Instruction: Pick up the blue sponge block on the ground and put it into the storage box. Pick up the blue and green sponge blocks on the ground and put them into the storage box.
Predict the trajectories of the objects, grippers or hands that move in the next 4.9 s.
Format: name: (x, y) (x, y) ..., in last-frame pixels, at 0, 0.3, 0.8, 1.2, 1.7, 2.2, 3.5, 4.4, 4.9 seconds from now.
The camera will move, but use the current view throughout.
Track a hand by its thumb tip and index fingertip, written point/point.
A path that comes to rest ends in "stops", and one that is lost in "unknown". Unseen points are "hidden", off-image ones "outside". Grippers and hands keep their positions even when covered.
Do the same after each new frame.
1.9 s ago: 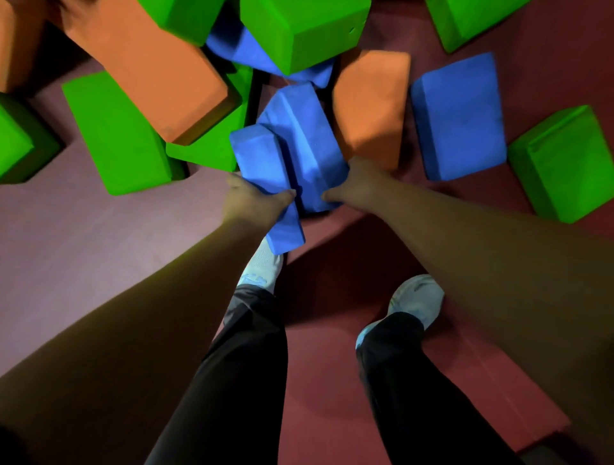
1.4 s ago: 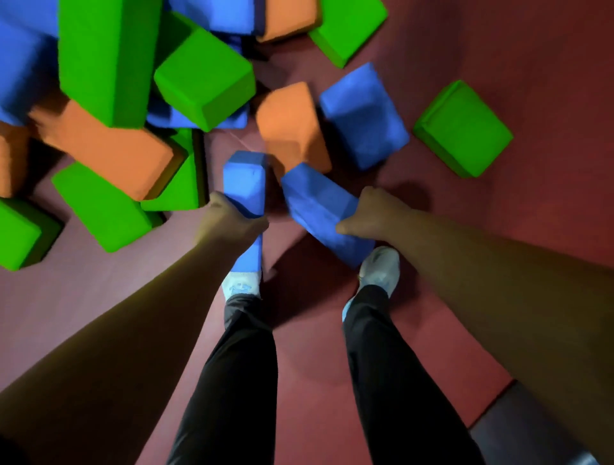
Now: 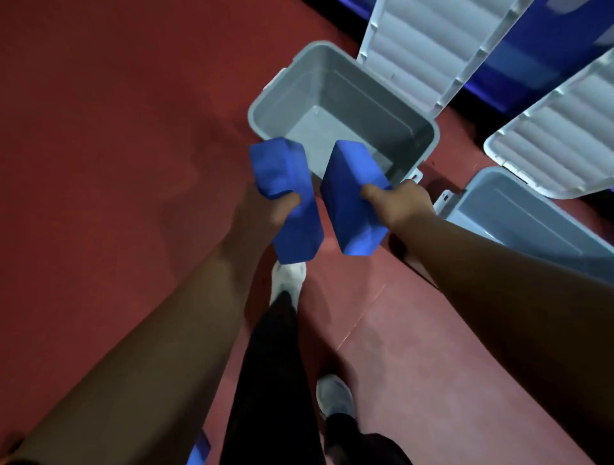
blue sponge block: (287, 197) (295, 149) (311, 104) (307, 123) (307, 123) (307, 123) hidden hidden hidden
blue sponge block: (355, 197) (347, 147) (331, 105) (335, 131) (320, 115) stops
blue sponge block: (199, 451) (199, 451) (199, 451) (199, 451) (199, 451) (199, 451) (199, 451) (201, 421) (229, 398)
left hand: (296, 192)/(280, 200) (300, 114)/(289, 127) (300, 77)/(283, 60) (276, 132)/(275, 131) (237, 149)/(237, 154) (158, 295)/(165, 296) outside (174, 449)/(157, 463) (195, 425)/(179, 445)
right hand: (367, 189)/(386, 206) (357, 137)/(370, 158) (336, 100)/(348, 127) (365, 127)/(371, 146) (279, 114)/(293, 123) (154, 224)/(177, 225) (140, 436)/(139, 428) (160, 407)/(144, 401) (161, 405)/(137, 399)

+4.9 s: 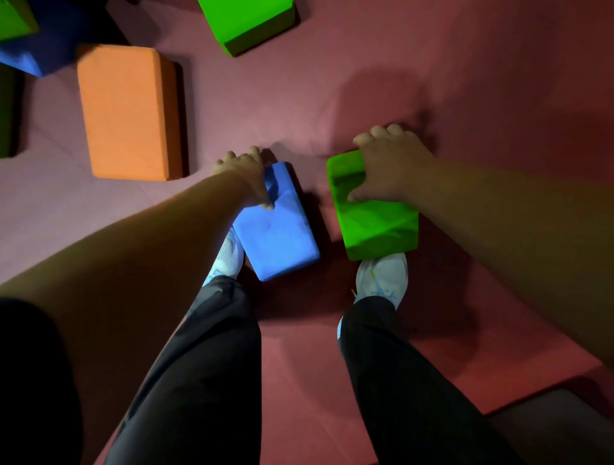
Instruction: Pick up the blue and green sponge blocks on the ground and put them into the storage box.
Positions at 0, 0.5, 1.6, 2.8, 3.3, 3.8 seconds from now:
blue sponge block: (275, 222) (286, 235) (393, 210) outside outside outside
green sponge block: (373, 204) (378, 202) (492, 324) outside outside hidden
left hand: (273, 206)/(248, 161) (297, 224)/(278, 181) (479, 278)/(514, 186) outside outside (593, 392)/(562, 364)
right hand: (344, 205)/(362, 148) (345, 198)/(364, 151) (507, 368)/(581, 338) outside outside outside

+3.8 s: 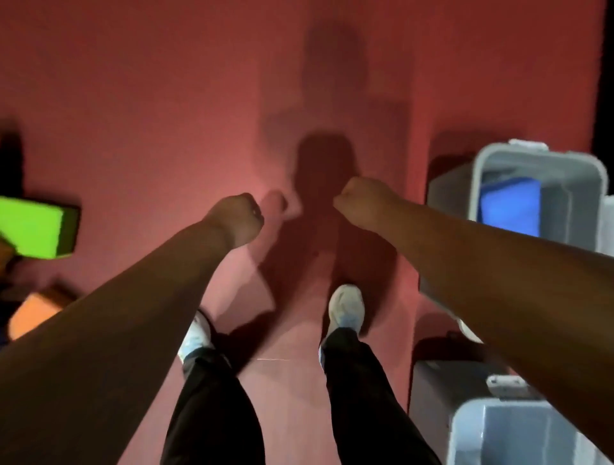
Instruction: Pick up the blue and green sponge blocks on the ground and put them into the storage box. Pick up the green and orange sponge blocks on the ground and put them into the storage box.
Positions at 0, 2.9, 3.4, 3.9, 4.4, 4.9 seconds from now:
orange sponge block: (36, 313) (102, 332) (58, 311) outside (25, 292) (146, 282)
green sponge block: outside outside outside outside outside (84, 297)
left hand: (254, 215)/(250, 216) (27, 387)/(30, 385) outside outside outside (41, 326)/(18, 301)
right hand: (337, 202)/(353, 217) (42, 343)/(46, 310) outside outside outside (104, 316)/(122, 271)

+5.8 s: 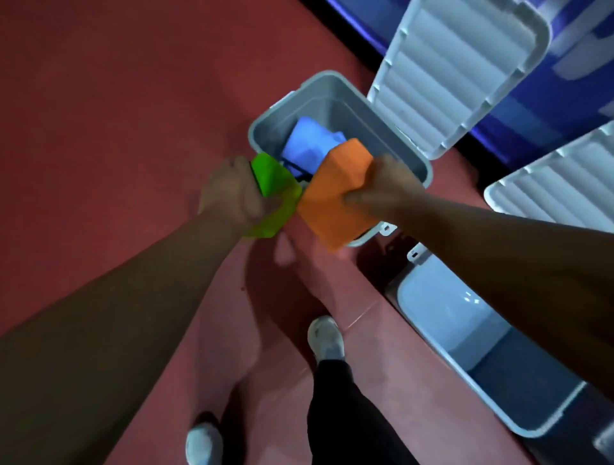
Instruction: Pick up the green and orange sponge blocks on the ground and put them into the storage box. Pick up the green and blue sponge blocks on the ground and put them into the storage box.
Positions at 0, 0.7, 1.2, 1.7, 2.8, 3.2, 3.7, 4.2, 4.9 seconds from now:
orange sponge block: (339, 194) (413, 160) (420, 147) (415, 161) (414, 184) (425, 163) (385, 178) (407, 176) (407, 176)
green sponge block: (273, 195) (327, 167) (328, 164) (327, 160) (320, 131) (321, 160) stops
left hand: (289, 194)/(249, 176) (315, 209)/(308, 198) (322, 207)/(326, 186) (359, 193)/(325, 159) (314, 170)/(319, 144) (309, 199)/(307, 194) (301, 211)/(301, 216) (248, 233)/(249, 244) (80, 449)/(91, 442)
right hand: (343, 200)/(368, 185) (406, 151)/(440, 162) (417, 123)/(441, 149) (428, 141)/(432, 165) (412, 167)/(439, 180) (426, 149)/(442, 168) (374, 190)/(385, 191) (312, 210)/(319, 218) (100, 375)/(112, 378)

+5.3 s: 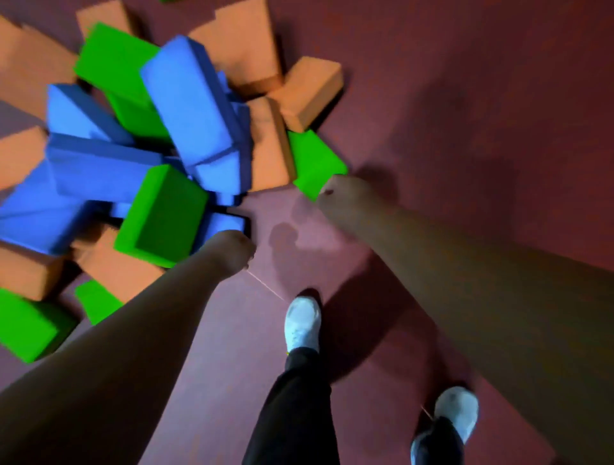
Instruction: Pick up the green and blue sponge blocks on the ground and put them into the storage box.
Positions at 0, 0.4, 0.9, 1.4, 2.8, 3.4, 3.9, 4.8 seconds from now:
green sponge block: (162, 216) (162, 216) (173, 222) (189, 222) (258, 208) (472, 278) outside outside
blue sponge block: (190, 99) (190, 99) (190, 99) (187, 101) (314, 206) (527, 347) outside outside
left hand: (251, 249)/(253, 253) (198, 223)/(205, 221) (155, 200)/(137, 194) (177, 192)/(138, 188) (261, 209)/(215, 185) (518, 325)/(499, 277) outside outside
right hand: (323, 197)/(328, 205) (235, 173)/(248, 179) (217, 136)/(240, 125) (175, 77)/(201, 42) (307, 220)/(345, 197) (556, 371)/(573, 365) outside outside

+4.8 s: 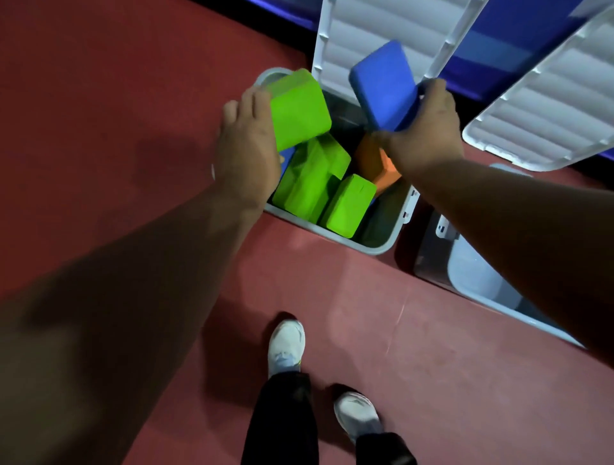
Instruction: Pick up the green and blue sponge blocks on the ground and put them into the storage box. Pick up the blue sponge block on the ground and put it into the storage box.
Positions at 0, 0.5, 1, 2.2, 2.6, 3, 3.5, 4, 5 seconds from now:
green sponge block: (293, 109) (286, 172) (286, 172) hidden hidden hidden hidden hidden hidden
blue sponge block: (386, 86) (352, 143) (352, 143) hidden hidden hidden hidden hidden hidden
left hand: (274, 153)/(266, 105) (268, 231)/(271, 214) (240, 296)/(224, 278) outside outside outside outside outside outside
right hand: (379, 135)/(411, 103) (358, 216)/(358, 203) (325, 276)/(327, 255) outside outside outside outside outside outside

